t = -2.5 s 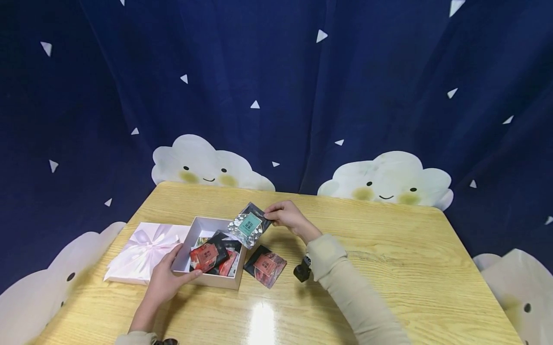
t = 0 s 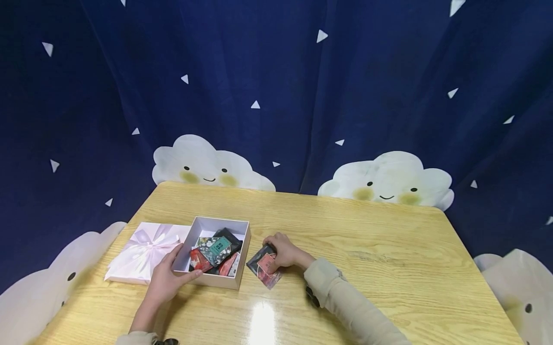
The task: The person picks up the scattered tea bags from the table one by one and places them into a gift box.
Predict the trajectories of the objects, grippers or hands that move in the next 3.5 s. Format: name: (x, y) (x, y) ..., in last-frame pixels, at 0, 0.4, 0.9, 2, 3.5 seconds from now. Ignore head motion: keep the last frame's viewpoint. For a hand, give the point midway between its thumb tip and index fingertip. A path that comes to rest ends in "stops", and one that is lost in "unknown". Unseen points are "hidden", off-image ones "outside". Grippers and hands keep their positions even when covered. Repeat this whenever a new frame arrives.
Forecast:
dark tea bag with coral-pink label: (266, 265) (274, 261) (280, 257) (271, 239) (218, 252)
right hand: (268, 259) (277, 249) (286, 241) (279, 226) (246, 234)

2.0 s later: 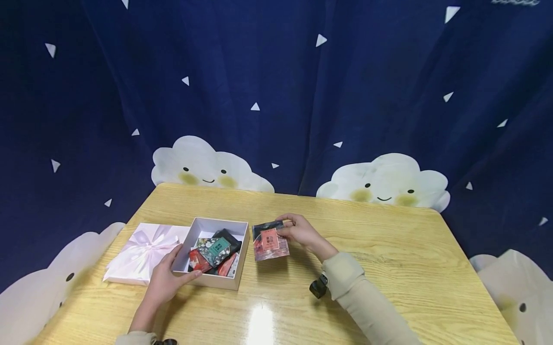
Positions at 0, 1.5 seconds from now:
dark tea bag with coral-pink label: (270, 240) (218, 253)
right hand: (278, 226) (245, 235)

